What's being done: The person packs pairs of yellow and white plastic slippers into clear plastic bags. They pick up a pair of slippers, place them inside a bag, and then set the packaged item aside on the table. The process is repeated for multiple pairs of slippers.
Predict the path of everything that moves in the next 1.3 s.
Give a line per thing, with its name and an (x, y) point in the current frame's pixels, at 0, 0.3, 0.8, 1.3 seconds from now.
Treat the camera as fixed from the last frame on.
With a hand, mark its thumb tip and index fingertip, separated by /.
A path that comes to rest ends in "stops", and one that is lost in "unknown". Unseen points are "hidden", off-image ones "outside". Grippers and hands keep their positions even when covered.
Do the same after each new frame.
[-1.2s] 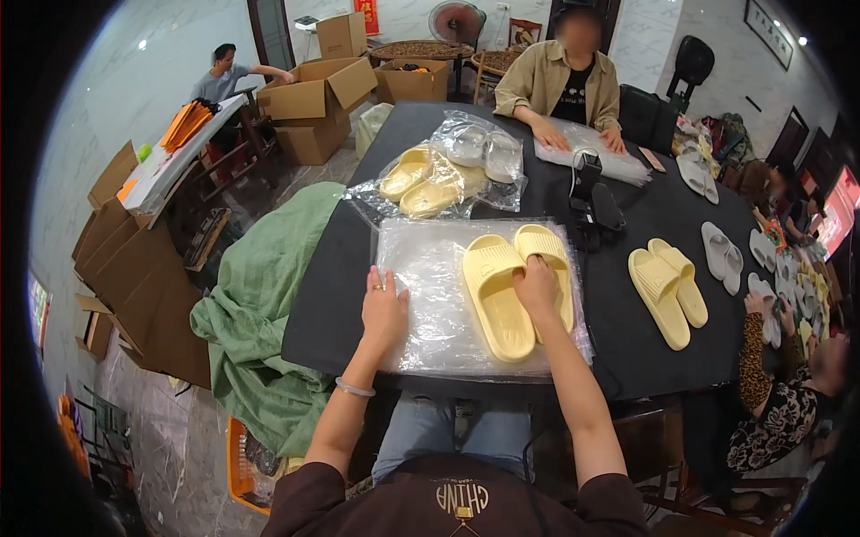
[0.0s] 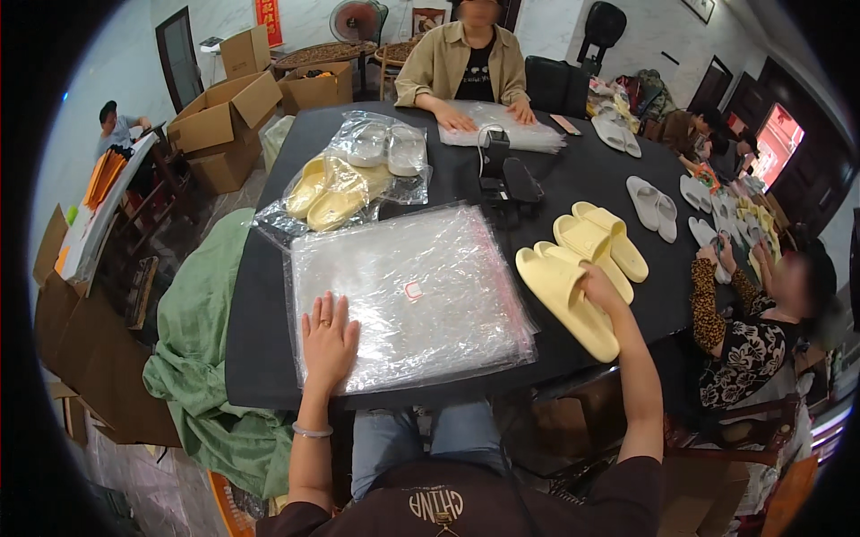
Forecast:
pair of yellow slippers: (570, 295) (596, 265) (597, 256) (575, 280)
right hand: (574, 276)/(568, 270) (603, 258)/(607, 252) (606, 240)/(612, 227) (329, 237)/(345, 210)

